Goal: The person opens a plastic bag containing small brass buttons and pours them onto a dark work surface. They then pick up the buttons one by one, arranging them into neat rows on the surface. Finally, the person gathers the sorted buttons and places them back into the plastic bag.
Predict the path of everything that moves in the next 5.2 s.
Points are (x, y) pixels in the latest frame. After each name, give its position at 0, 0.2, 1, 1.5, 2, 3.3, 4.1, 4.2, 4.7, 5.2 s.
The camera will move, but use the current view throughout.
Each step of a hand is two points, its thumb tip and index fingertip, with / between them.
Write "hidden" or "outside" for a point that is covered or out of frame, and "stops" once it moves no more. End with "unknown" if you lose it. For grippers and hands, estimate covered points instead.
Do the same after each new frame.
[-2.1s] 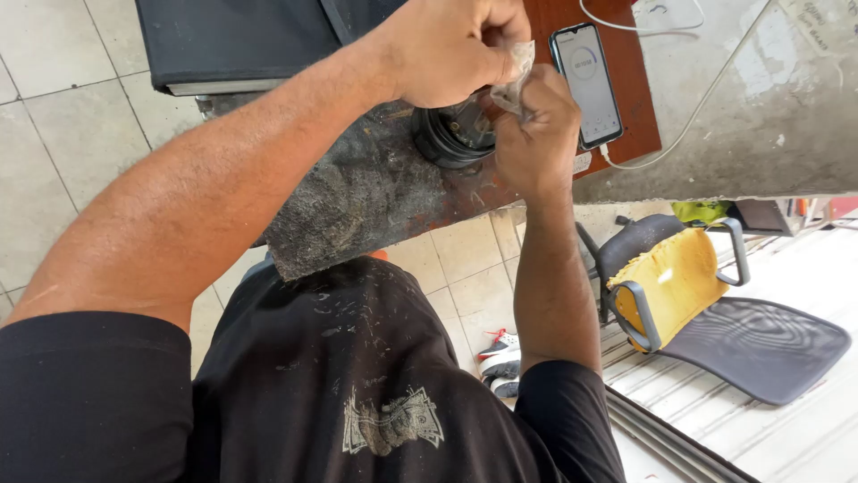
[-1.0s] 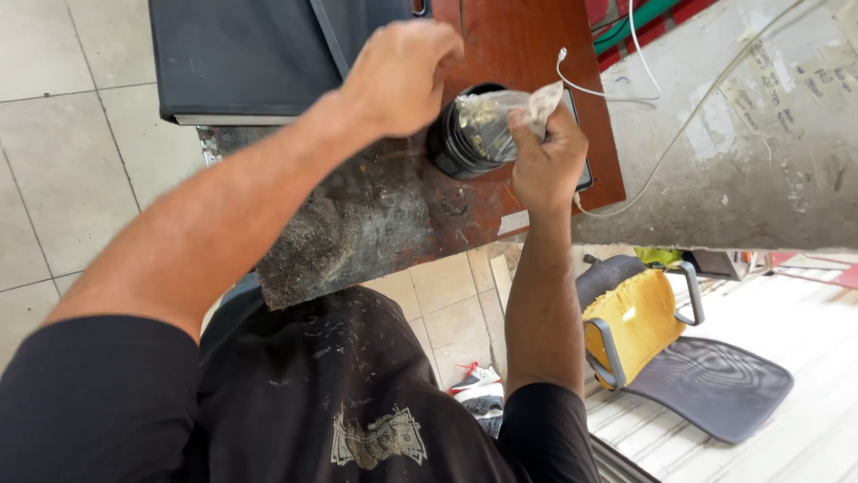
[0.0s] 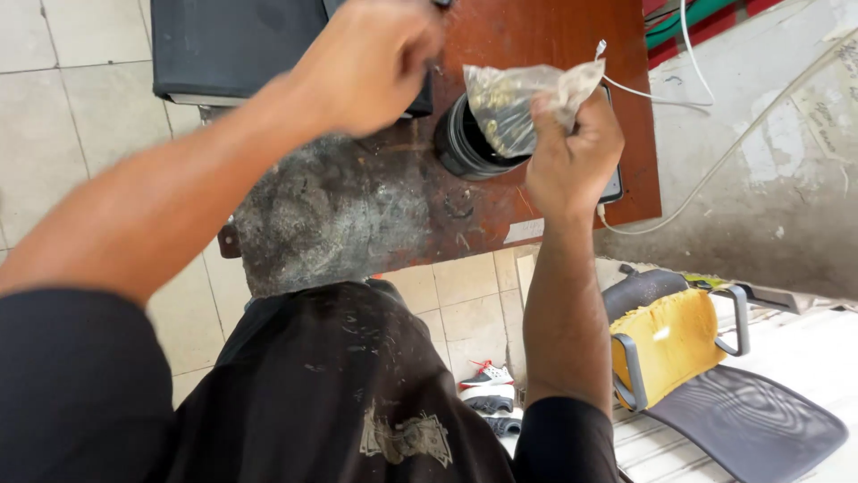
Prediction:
clear plastic bag of brass buttons: (520, 102) (511, 88) (303, 142) (356, 137) (353, 123) (402, 163) (360, 179) (370, 165) stops
black plastic jar: (479, 137) (479, 137) (479, 137) (479, 137) (486, 120) (496, 132) (472, 129) (471, 129) (497, 117) (508, 138)
brown metal punch rod: hidden (344, 172) hidden hidden hidden hidden hidden hidden (313, 173) (313, 173)
left hand: (392, 56)/(396, 66) (327, 180)/(343, 169) (288, 181)/(290, 157) (385, 125)/(386, 104) (353, 117)/(358, 118) (391, 179)/(380, 179) (335, 227)/(346, 178) (323, 225)/(335, 180) (290, 201)/(321, 184) (333, 168)/(373, 164)
right hand: (543, 96)/(544, 107) (536, 72)/(540, 84) (342, 164)/(328, 155) (388, 126)/(371, 134) (471, 162)/(477, 157) (489, 172)/(503, 165) (526, 136)/(513, 148) (523, 137)/(513, 147) (519, 193)/(535, 138) (519, 177)/(523, 176)

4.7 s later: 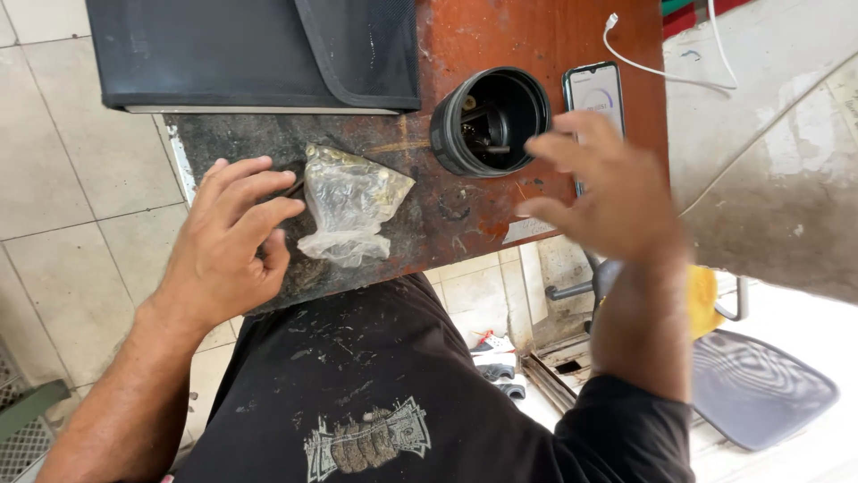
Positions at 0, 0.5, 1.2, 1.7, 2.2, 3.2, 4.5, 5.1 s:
black plastic jar: (489, 123) (502, 148) (488, 134) (496, 132) (515, 170) (480, 122) (463, 125) (473, 128)
shiny metal die piece: hidden hidden hidden hidden (510, 171) (345, 148) hidden hidden
left hand: (265, 227)/(297, 209) (309, 194)/(352, 190) (492, 193)/(489, 209) (489, 172)/(481, 189) (469, 163)/(477, 185) (332, 131)/(327, 135) (436, 161)/(444, 104) (450, 178)/(470, 84)
right hand: (514, 209)/(532, 145) (515, 188)/(519, 190) (523, 210)/(506, 206) (520, 208)/(507, 205) (508, 192)/(505, 188) (511, 127)/(516, 120) (482, 126)/(482, 138) (483, 121)/(483, 127)

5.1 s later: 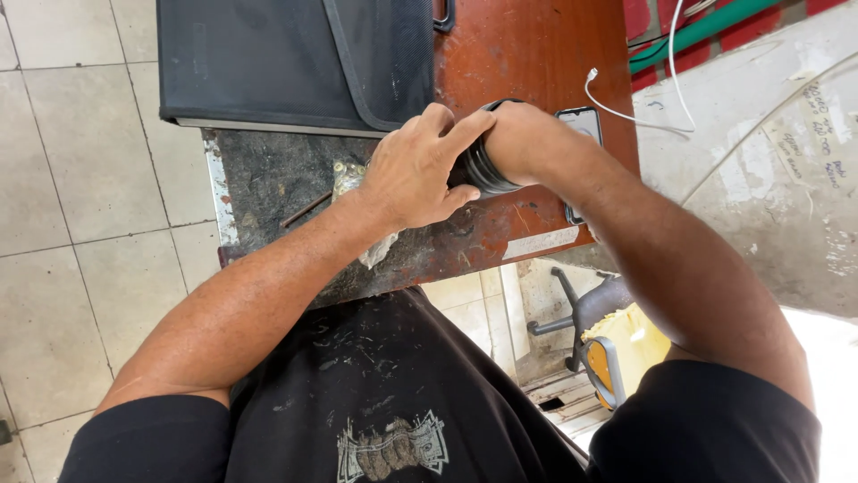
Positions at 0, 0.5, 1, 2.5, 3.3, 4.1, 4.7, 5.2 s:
clear plastic bag of brass buttons: (362, 215) (362, 215) (362, 215) (364, 197) (426, 201) (397, 193) (418, 214) (423, 206)
black plastic jar: (488, 150) (501, 137) (472, 154) stops
thin dark metal pin: hidden hidden (530, 113) hidden (338, 224) stops
left hand: (468, 192)/(493, 111) (499, 189)/(490, 103) (424, 183)/(417, 84) (298, 251)/(292, 233) (284, 263)/(285, 248) (65, 158)/(63, 142) (379, 208)/(389, 209) (382, 184)/(396, 189)
right hand: (497, 144)/(495, 151) (542, 159)/(525, 168) (551, 129)/(541, 127) (389, 216)/(388, 215) (441, 230)/(453, 211) (393, 235)/(389, 253) (409, 246)/(413, 241) (411, 238)/(447, 209)

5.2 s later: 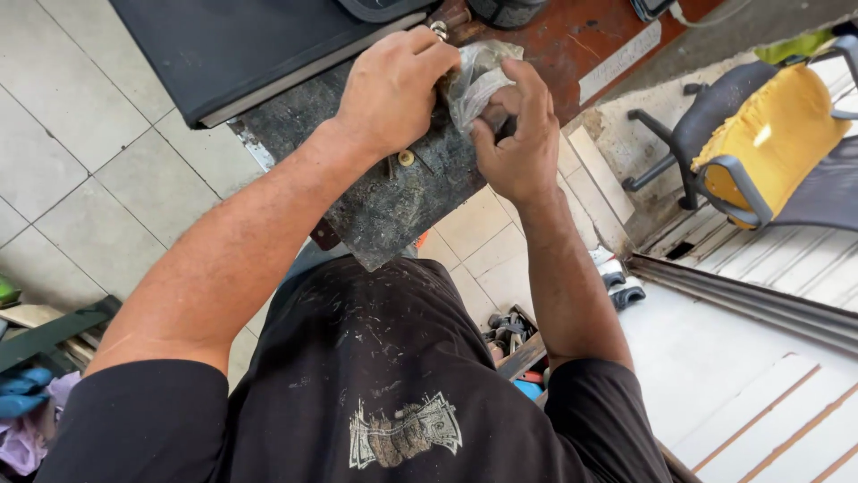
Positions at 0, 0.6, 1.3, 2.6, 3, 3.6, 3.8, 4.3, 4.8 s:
clear plastic bag of brass buttons: (480, 83) (483, 73) (477, 68) (463, 64) stops
small brass button: hidden hidden hidden hidden hidden (437, 116) (431, 150) (388, 169) hidden
left hand: (429, 79)/(445, 75) (420, 64)/(426, 60) (423, 29)/(439, 33) (438, 128)/(421, 129) (418, 123)/(411, 121) (401, 130)/(410, 132) (415, 154)/(424, 146) (382, 173)/(385, 171) (316, 169)/(324, 177)
right hand: (483, 125)/(510, 66) (470, 121)/(505, 52) (461, 125)/(489, 68) (488, 125)/(505, 93) (459, 120)/(467, 65) (450, 128)/(465, 102) (437, 146)/(458, 111) (413, 173)/(414, 136) (459, 145)/(460, 146)

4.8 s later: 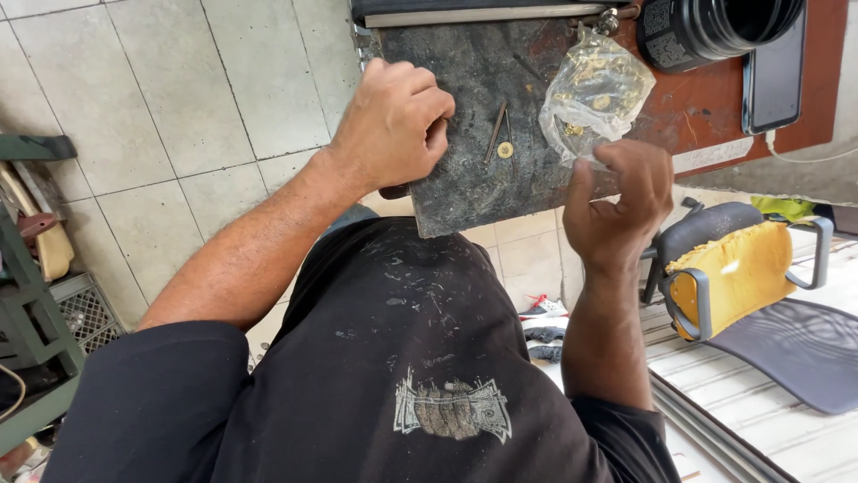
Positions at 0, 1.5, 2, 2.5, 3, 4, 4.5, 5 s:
clear plastic bag of brass buttons: (597, 97) (596, 91) (596, 78) (588, 81) (593, 95) stops
left hand: (432, 114)/(436, 125) (428, 119)/(440, 112) (432, 120)/(443, 113) (400, 112)/(426, 98) (429, 112)/(432, 115) (430, 132)/(432, 138) (431, 130)/(441, 132) (431, 137)/(436, 109)
right hand: (588, 156)/(596, 158) (587, 136)/(583, 126) (577, 124)/(582, 114) (595, 117)/(585, 115) (620, 139)/(612, 157) (460, 146)/(471, 112) (461, 142)/(468, 111) (450, 135)/(459, 116)

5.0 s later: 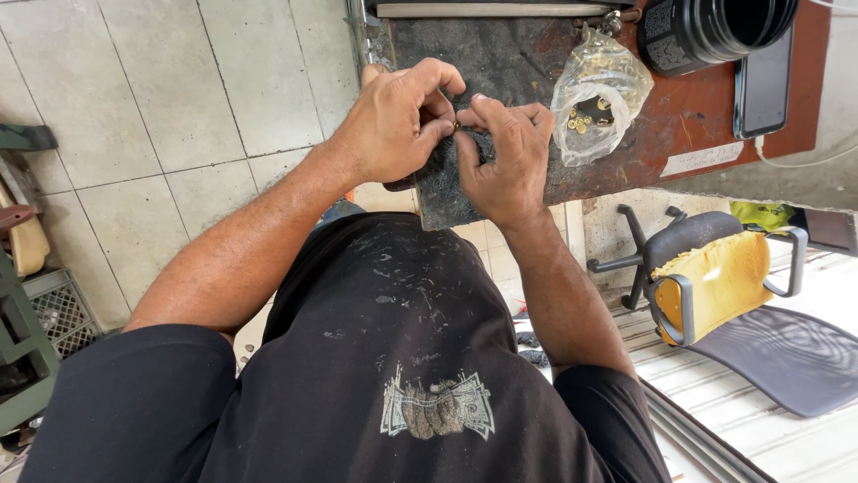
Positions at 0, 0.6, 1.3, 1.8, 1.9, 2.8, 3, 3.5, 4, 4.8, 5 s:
small brass button: (457, 126) (469, 109) (462, 90) stops
small brass button: hidden hidden hidden hidden hidden hidden hidden hidden (542, 139) (438, 73) (438, 73)
left hand: (445, 126)/(453, 97) (421, 115)/(434, 107) (420, 118)/(431, 111) (441, 106)/(455, 99) (453, 113)/(468, 100) (449, 130)/(457, 115) (459, 129)/(469, 112) (531, 138)/(537, 126) (526, 131)/(533, 147) (408, 62)/(422, 47) (393, 75)/(403, 63)
right hand: (464, 124)/(477, 103) (476, 104)/(470, 95) (481, 89)/(473, 66) (612, 176)/(615, 178) (638, 159)/(637, 158) (580, 129)/(577, 120) (583, 118)/(581, 119) (591, 128)/(581, 129) (594, 123)/(595, 115) (583, 131)/(585, 123) (583, 130)/(588, 128)

